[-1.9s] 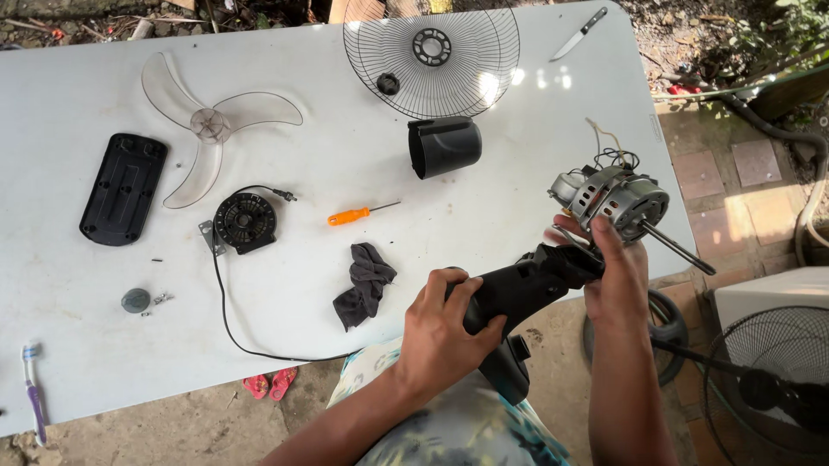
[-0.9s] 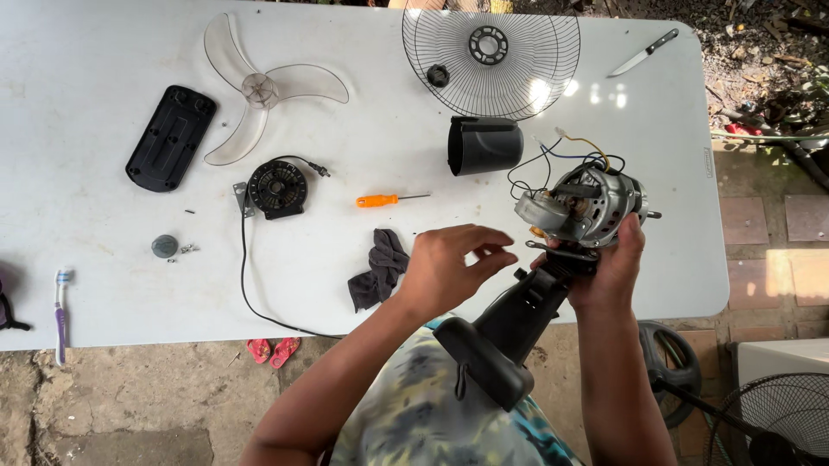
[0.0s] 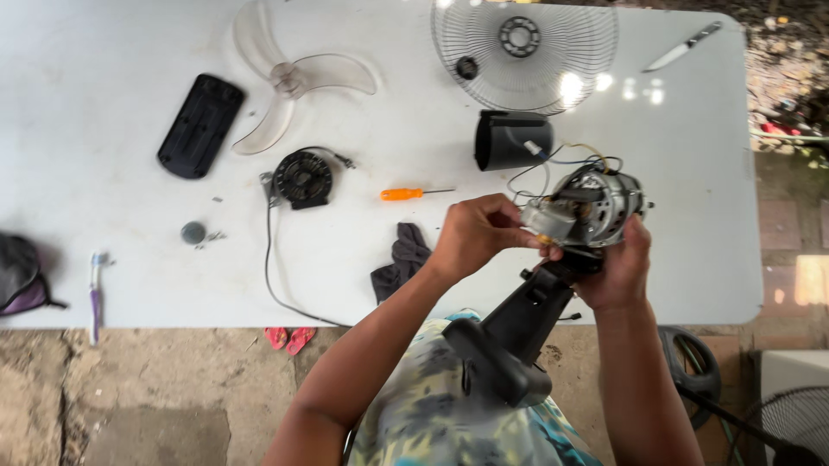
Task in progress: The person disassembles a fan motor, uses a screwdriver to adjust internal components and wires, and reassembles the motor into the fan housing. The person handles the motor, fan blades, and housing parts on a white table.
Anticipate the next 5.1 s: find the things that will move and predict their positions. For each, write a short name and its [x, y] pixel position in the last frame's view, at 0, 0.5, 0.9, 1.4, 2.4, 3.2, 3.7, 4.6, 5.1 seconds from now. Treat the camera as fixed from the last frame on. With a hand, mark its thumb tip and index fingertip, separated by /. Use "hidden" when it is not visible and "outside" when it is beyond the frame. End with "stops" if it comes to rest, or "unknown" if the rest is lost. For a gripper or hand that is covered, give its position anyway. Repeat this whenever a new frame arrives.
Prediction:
fan motor with black stand housing: [565, 269] [591, 267] [625, 289] [608, 269] [590, 272] [567, 278] [574, 265] [613, 273] [607, 268]
black power cord with plug: [267, 265] [267, 265] [267, 265] [267, 265] [268, 230] [302, 247] stops
round black vented motor cover: [303, 177] [303, 177] [303, 177] [303, 177] [314, 184] [338, 196] stops
left hand: [536, 236]/[525, 224] [387, 252]/[386, 254] [355, 247]/[352, 247] [267, 249]/[265, 249] [292, 227]/[284, 220] [256, 141]/[256, 140] [275, 114]/[279, 109] [605, 231]/[615, 227] [616, 223]/[620, 218]
right hand: [638, 214]/[566, 208] [663, 224]/[599, 219] [679, 264]/[638, 268] [665, 243]/[646, 257] [649, 246]/[625, 251] [675, 240]/[592, 225] [664, 218]/[595, 229] [695, 225]/[623, 220] [685, 218]/[609, 213]

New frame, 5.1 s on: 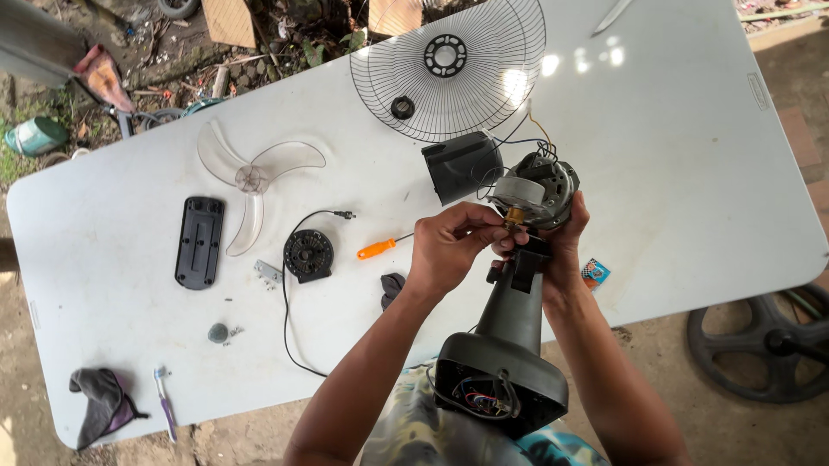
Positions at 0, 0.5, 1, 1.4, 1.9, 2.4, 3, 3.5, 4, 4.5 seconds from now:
fan motor with black stand housing: [523, 269] [535, 267] [567, 255] [557, 245] [567, 229] [563, 231] [556, 228] [556, 234] [549, 238] [545, 240]
orange-handled screwdriver: [387, 243] [372, 244] [391, 243] [486, 248] [480, 222] stops
left hand: [497, 227]/[499, 221] [361, 254]/[351, 233] [383, 265]/[388, 263] [458, 282]/[472, 281] [454, 255]/[467, 264] [457, 256]/[472, 259] [454, 256]/[476, 256] [457, 241]/[484, 249] [480, 256]/[479, 248] [475, 246]/[479, 249]
right hand: [587, 192]/[509, 212] [594, 191]/[515, 206] [663, 184]/[570, 189] [667, 175]/[569, 177] [681, 183]/[587, 168] [690, 187]/[588, 160] [682, 182]/[584, 156] [688, 183]/[582, 161] [682, 185]/[572, 158] [679, 190]/[570, 158]

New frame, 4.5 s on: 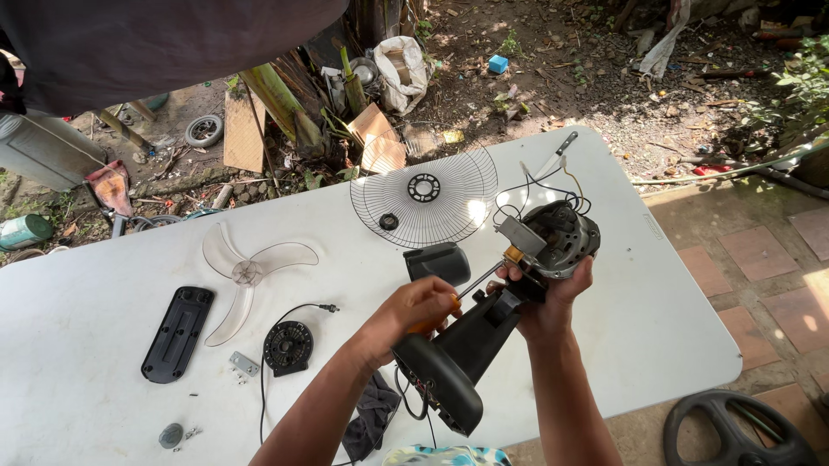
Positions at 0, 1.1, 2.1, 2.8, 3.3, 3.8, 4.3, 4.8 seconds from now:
orange-handled screwdriver: [455, 299] [448, 305] [447, 311] [451, 311] [445, 312] [446, 320] [444, 314] [444, 321]
left hand: [448, 298]/[453, 309] [455, 303]/[458, 313] [438, 300]/[443, 328] [453, 315]/[450, 320] [456, 324]/[432, 319] [437, 311]/[454, 333] [445, 315]/[446, 330] [442, 311]/[455, 330]
right hand: [596, 260]/[519, 241] [607, 254]/[526, 239] [605, 260]/[522, 257] [606, 264]/[521, 258] [599, 266]/[516, 256] [601, 266]/[517, 263] [603, 264]/[516, 260] [598, 266]/[509, 251]

